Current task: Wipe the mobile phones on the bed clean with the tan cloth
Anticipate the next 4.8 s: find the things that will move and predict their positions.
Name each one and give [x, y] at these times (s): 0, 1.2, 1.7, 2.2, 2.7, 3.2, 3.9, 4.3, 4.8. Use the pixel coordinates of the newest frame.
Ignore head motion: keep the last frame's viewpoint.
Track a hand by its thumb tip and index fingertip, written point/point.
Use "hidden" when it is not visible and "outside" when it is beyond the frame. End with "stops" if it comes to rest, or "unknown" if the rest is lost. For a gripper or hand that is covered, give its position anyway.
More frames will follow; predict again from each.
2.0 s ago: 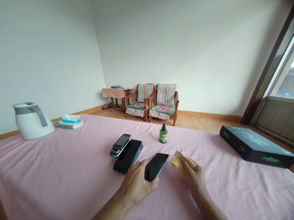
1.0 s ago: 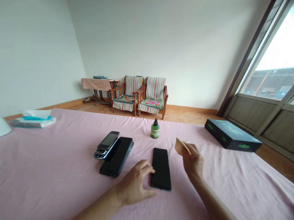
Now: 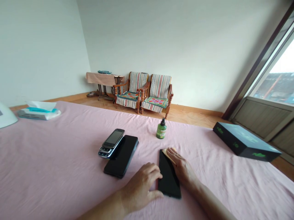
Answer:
black smartphone: [169, 174] [169, 173] [169, 175] [167, 173] [168, 167] [168, 169] stops
tan cloth: [168, 155] [170, 146] [165, 153] [163, 162] [164, 179] [167, 188] [188, 183] [167, 188] [178, 191]
left hand: [163, 202]/[165, 181] [162, 200]/[160, 180] [163, 203]/[160, 181] [163, 201]/[159, 176] [164, 199]/[162, 171] [162, 197]/[163, 171] [162, 201]/[164, 170] [162, 195]/[164, 171] [161, 200]/[166, 180]
right hand: [172, 160]/[164, 150] [175, 149]/[167, 142] [167, 159]/[158, 149] [164, 173]/[154, 161] [167, 197]/[156, 182] [171, 210]/[159, 192] [194, 193]/[184, 178] [172, 207]/[159, 196] [183, 197]/[169, 187]

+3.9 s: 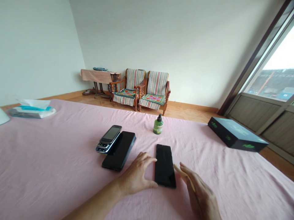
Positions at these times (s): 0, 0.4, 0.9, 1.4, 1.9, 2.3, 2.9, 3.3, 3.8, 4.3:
tan cloth: [182, 174] [163, 179] [173, 181] [172, 180] [171, 176] [169, 168] [167, 150] [160, 146] [160, 148] [159, 149]
left hand: [158, 190]/[160, 163] [158, 186]/[160, 164] [157, 189]/[161, 172] [157, 186]/[161, 179] [157, 187]/[161, 178] [157, 188]/[160, 177] [155, 189]/[159, 173] stops
right hand: [187, 182]/[179, 169] [167, 195]/[155, 186] [177, 186]/[165, 177] [178, 186]/[166, 177] [179, 184]/[167, 174] [177, 176]/[165, 166] [173, 156]/[162, 149] [165, 152]/[157, 145] [165, 155]/[156, 145] [163, 154]/[155, 145]

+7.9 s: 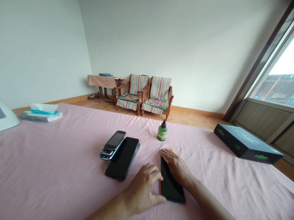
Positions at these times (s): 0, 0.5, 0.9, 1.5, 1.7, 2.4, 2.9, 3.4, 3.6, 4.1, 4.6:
black smartphone: [171, 179] [171, 180] [171, 178] [171, 177] [172, 177] [172, 178] [171, 169] [173, 169] [173, 170] [173, 175] [173, 175]
tan cloth: [171, 151] [169, 153] [167, 155] [175, 159] [176, 167] [169, 157] [168, 169] [174, 186] [177, 191] [182, 192] [181, 208]
left hand: [166, 207]/[165, 184] [170, 211]/[167, 184] [171, 212]/[168, 183] [172, 212]/[169, 183] [173, 211]/[169, 183] [168, 210]/[164, 159] [167, 208]/[162, 157] [168, 209]/[168, 169] [168, 211]/[168, 169] [171, 210]/[169, 169] [167, 198]/[170, 170]
right hand: [168, 159]/[158, 152] [166, 156]/[159, 154] [172, 157]/[165, 159] [180, 163]/[172, 163] [183, 172]/[174, 172] [169, 154]/[163, 153] [164, 179]/[158, 183] [169, 200]/[165, 209] [176, 204]/[173, 218] [187, 205]/[180, 208] [177, 206]/[177, 219]

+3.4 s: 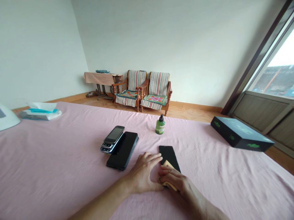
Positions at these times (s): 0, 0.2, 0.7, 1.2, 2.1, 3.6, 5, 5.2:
black smartphone: [169, 159] [169, 160] [169, 164] [169, 164] [169, 163] [168, 166] [166, 165] [166, 164]
tan cloth: [169, 173] [171, 177] [176, 178] [175, 191] [178, 189] [181, 176] [176, 167] [178, 163]
left hand: [164, 193]/[165, 159] [164, 195]/[164, 159] [167, 193]/[165, 159] [163, 184]/[166, 160] [163, 184]/[167, 160] [162, 191]/[163, 160] [163, 189]/[166, 167] [163, 188]/[167, 165]
right hand: [164, 184]/[161, 192] [170, 187]/[167, 199] [180, 188]/[175, 190] [172, 189]/[172, 200] [173, 189]/[173, 202] [178, 174]/[176, 182] [172, 160]/[169, 160] [173, 154]/[170, 154]

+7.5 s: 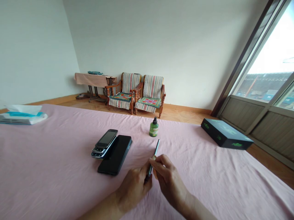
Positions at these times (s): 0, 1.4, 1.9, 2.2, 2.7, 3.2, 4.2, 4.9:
tan cloth: [153, 159] [160, 149] [160, 152] [160, 145] [147, 159] [160, 145] stops
left hand: [151, 175]/[157, 166] [146, 171]/[152, 166] [146, 170]/[152, 169] [146, 170]/[153, 161] [148, 170]/[154, 165] [147, 171]/[154, 161] [146, 171]/[155, 159] [146, 169]/[153, 164]
right hand: [155, 167]/[146, 166] [160, 145]/[154, 145] [161, 146]/[155, 146] [161, 140]/[155, 138] [151, 167]/[141, 164] [160, 140]/[156, 146] [160, 148]/[155, 142] [161, 142]/[156, 139]

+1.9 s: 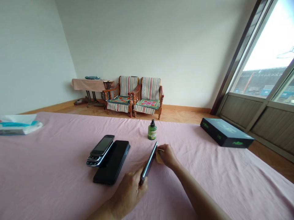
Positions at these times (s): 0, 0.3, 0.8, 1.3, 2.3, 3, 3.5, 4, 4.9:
black smartphone: [149, 163] [148, 162] [150, 159] [149, 163] [149, 164] [148, 164] [148, 161] [149, 160] [151, 157]
tan cloth: [159, 156] [159, 149] [145, 165] [158, 148] [158, 148] [158, 148] [157, 156] [165, 149] [143, 166]
left hand: [145, 177]/[151, 175] [145, 177]/[152, 166] [146, 177]/[153, 171] [145, 178]/[153, 166] [145, 178]/[154, 164] [144, 176]/[152, 169] [144, 175]/[152, 167] [144, 175]/[151, 167] [147, 175]/[153, 170]
right hand: [160, 149]/[154, 150] [159, 143]/[153, 142] [149, 173]/[138, 171] [158, 143]/[154, 149] [159, 152]/[153, 146] [160, 145]/[154, 143] [156, 148]/[158, 151] [164, 144]/[164, 147] [148, 172]/[138, 162]

